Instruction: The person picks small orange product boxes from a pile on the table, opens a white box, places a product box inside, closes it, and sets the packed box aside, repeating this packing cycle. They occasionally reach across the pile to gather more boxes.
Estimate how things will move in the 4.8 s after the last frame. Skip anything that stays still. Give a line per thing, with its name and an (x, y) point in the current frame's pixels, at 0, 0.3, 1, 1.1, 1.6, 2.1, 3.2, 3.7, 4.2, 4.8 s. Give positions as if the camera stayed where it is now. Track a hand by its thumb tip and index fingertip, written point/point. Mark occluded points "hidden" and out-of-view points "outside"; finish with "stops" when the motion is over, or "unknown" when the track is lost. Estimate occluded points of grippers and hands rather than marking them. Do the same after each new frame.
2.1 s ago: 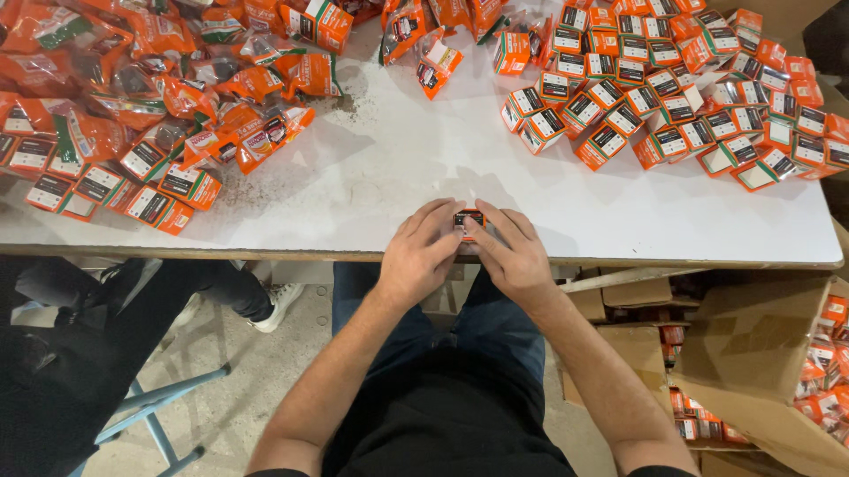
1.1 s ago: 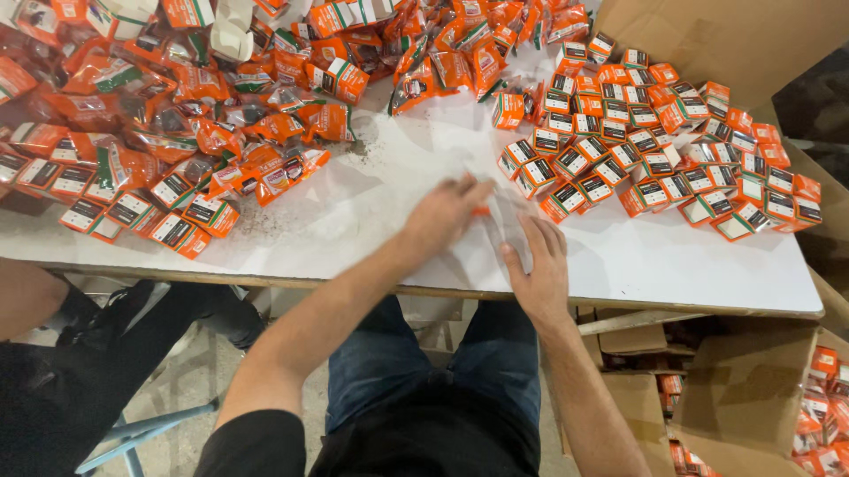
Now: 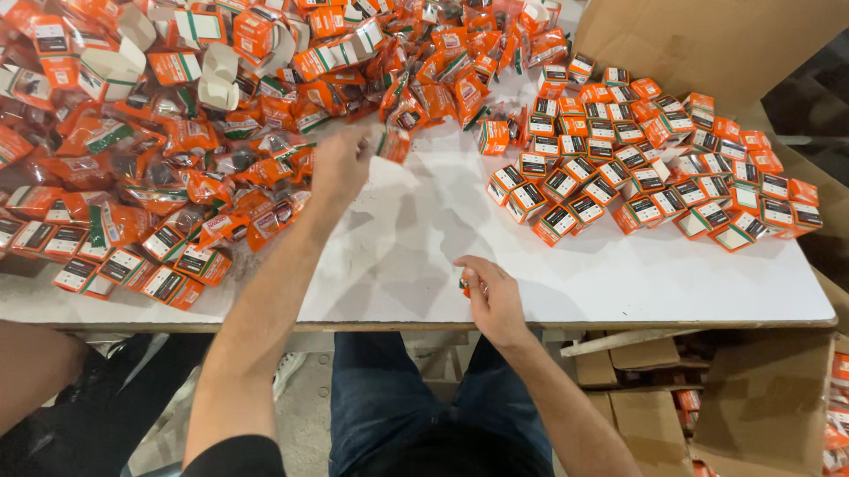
orange plastic product packet: (470, 282) (490, 257) (491, 268) (493, 270) (492, 300) (463, 281) (467, 279) (469, 283) hidden hidden
small orange carton with black label: (391, 150) (441, 270) (460, 265) (462, 263) (458, 271) (460, 277) (468, 275) (468, 277) (466, 274) (465, 284)
left hand: (369, 145)/(371, 134) (410, 288)/(421, 277) (445, 304)/(442, 276) (457, 308)/(445, 277) (457, 299)/(452, 258) (459, 304)/(455, 262) (460, 305)/(462, 275) (462, 305)/(462, 275) (461, 303)/(460, 276) (460, 303)/(452, 269)
right hand: (469, 269)/(460, 258) (464, 252)/(478, 233) (483, 257)/(488, 240) (483, 260)/(488, 246) (482, 313)/(509, 282) (460, 280)/(471, 265) (504, 302)/(498, 259) (487, 295)/(496, 266) (474, 279)/(484, 251) (471, 295)/(464, 275)

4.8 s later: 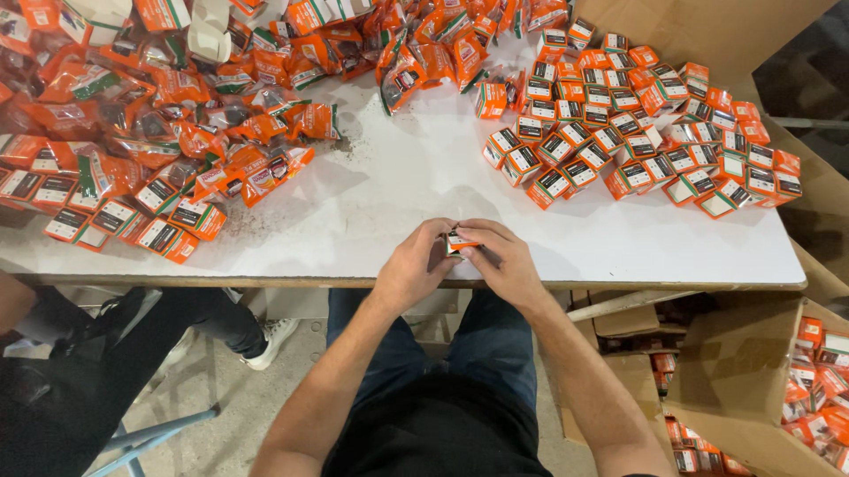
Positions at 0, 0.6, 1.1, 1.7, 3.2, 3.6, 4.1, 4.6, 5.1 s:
small orange carton with black label: (459, 244) (459, 244) (459, 240) (488, 195) (503, 170) stops
orange plastic product packet: hidden hidden hidden hidden (450, 228) (460, 231) (473, 235) stops
small orange carton with black label: hidden hidden hidden hidden outside outside (447, 223) (448, 236) (443, 234)
left hand: (453, 261)/(447, 226) (449, 264)/(449, 257) (456, 261)/(451, 246) (456, 264)/(466, 229) (498, 43)/(501, 21) outside (437, 221)/(439, 202) (442, 224)/(425, 212) (436, 229)/(427, 217)
right hand: (465, 253)/(459, 233) (467, 265)/(458, 238) (478, 259)/(476, 243) (488, 217)/(497, 203) (450, 236)/(452, 231) (462, 225)/(453, 196) (458, 233)/(464, 207) (467, 228)/(464, 205) (463, 223)/(463, 204)

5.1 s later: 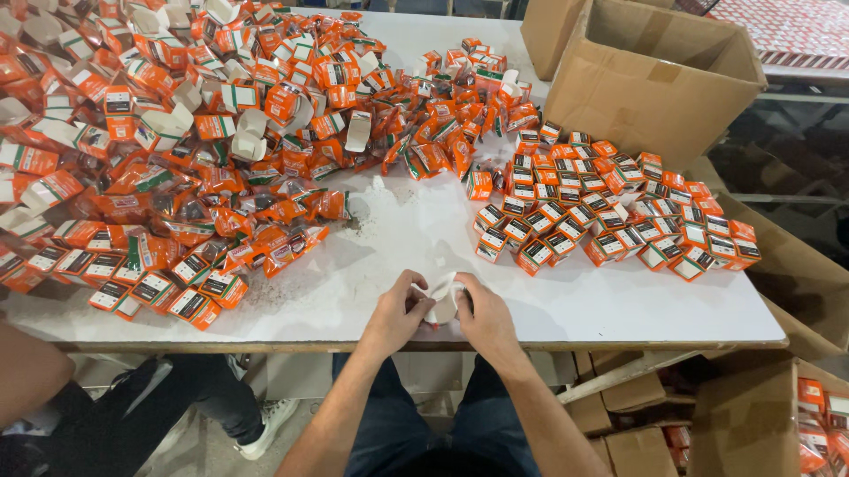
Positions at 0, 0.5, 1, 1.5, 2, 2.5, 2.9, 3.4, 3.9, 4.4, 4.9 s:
orange plastic product packet: (466, 302) (464, 315) (462, 300) (451, 308) (440, 310) (444, 305) hidden hidden hidden hidden hidden
small orange carton with black label: (440, 305) (444, 300) (444, 308) (446, 306) (442, 308) (443, 304) (443, 306) (444, 310) (442, 309) (488, 267) (488, 267)
orange plastic product packet: (328, 204) (328, 204) (328, 204) (328, 204) (328, 204) (328, 204) (328, 204) (328, 204) (328, 204) (340, 208) (411, 285)
left hand: (433, 300)/(426, 289) (445, 323)/(435, 296) (448, 326)/(440, 284) (451, 330)/(445, 297) (440, 332)/(431, 300) (441, 329)/(437, 307) (441, 331)/(433, 309) (440, 328)/(425, 304) (440, 328)/(433, 298) (356, 233)/(355, 224) (377, 148)/(371, 139)
right hand: (458, 294)/(457, 276) (447, 310)/(466, 294) (472, 326)/(474, 298) (458, 313)/(464, 296) (446, 324)/(449, 302) (454, 318)/(452, 289) (453, 309)/(455, 292) (448, 323)/(444, 307) (448, 334)/(436, 314) (433, 294)/(435, 270) (414, 303)/(407, 277)

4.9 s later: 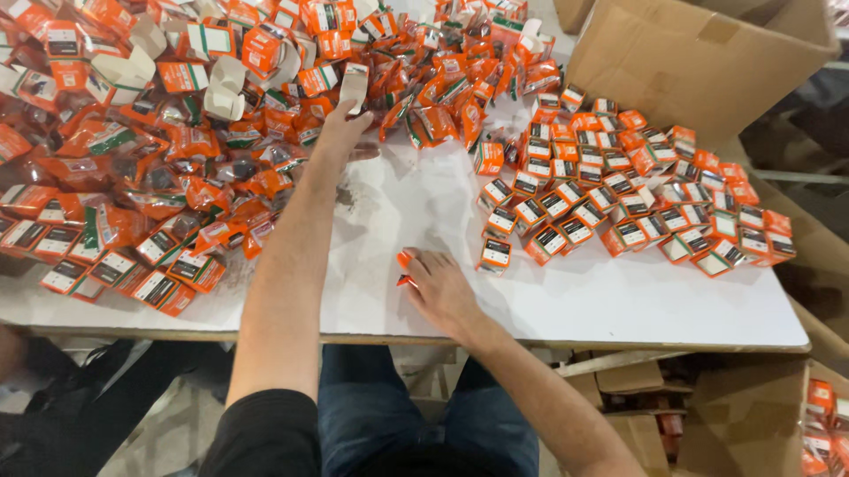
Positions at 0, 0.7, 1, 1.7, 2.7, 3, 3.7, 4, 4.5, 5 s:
orange plastic product packet: (407, 269) (454, 281) (467, 289) (455, 305) (429, 304) (432, 304) hidden hidden hidden hidden
small orange carton with black label: (353, 87) (431, 295) (438, 312) (434, 290) (432, 295) (434, 298) (440, 293) (438, 290) (439, 301) (468, 273)
left hand: (373, 109)/(367, 98) (422, 277)/(423, 264) (421, 315)/(426, 303) (435, 316)/(415, 311) (439, 321)/(423, 308) (437, 322)/(415, 315) (432, 320)/(439, 298) (430, 317)/(432, 303) (430, 319)/(423, 293) (436, 317)/(436, 281)
right hand: (410, 287)/(403, 259) (433, 276)/(450, 248) (453, 275)/(457, 261) (452, 315)/(473, 272) (451, 311)/(437, 290) (446, 299)/(442, 288) (455, 316)/(461, 286) (444, 294)/(461, 255) (441, 310)/(436, 289) (477, 288)/(474, 270)

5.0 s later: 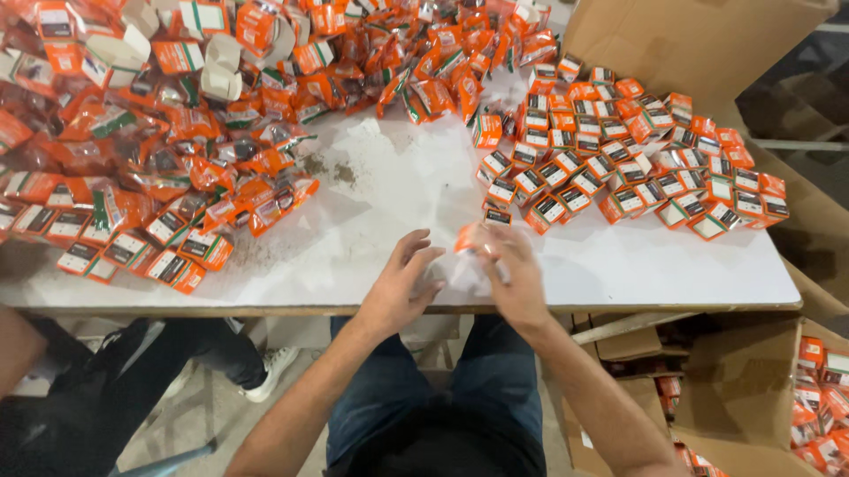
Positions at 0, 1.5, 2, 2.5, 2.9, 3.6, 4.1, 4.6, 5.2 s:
small orange carton with black label: (472, 241) (515, 159) (515, 159) (515, 159) (515, 159) hidden hidden hidden hidden
orange plastic product packet: hidden hidden hidden hidden hidden (424, 259) (422, 275) (462, 262) (457, 272)
left hand: (443, 285)/(441, 250) outside outside (355, 55)/(353, 44) (401, 113)/(401, 92) (313, 182)/(285, 141) (321, 229)/(266, 180) (338, 189)/(360, 155) (339, 139)/(348, 120)
right hand: (481, 255)/(479, 238) (484, 280)/(487, 260) unknown

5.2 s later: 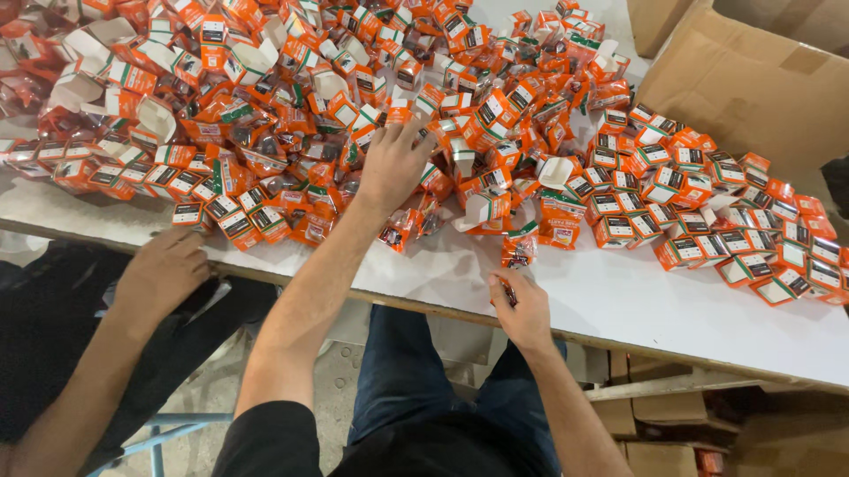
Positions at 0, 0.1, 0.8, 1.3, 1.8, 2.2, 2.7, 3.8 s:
orange plastic product packet: (507, 291) (506, 291) (509, 291) (509, 290) (508, 289) (509, 291) (509, 293) (524, 312)
small orange carton with black label: hidden hidden (383, 39) outside (395, 21) (377, 23) (402, 14) (493, 299)
left hand: (419, 152)/(430, 136) (420, 151)/(428, 134) (364, 43)/(366, 30) (368, 15)/outside (376, 26)/(380, 12) (392, 31)/(384, 33) (411, 28)/(414, 38) (484, 294)/(479, 273)
right hand: (492, 281)/(495, 273) (492, 281)/(495, 273) (494, 280)/(498, 272) (494, 279)/(497, 274) (495, 280)/(497, 274) (494, 281)/(497, 276) (494, 281)/(497, 277) (515, 298)/(520, 284)

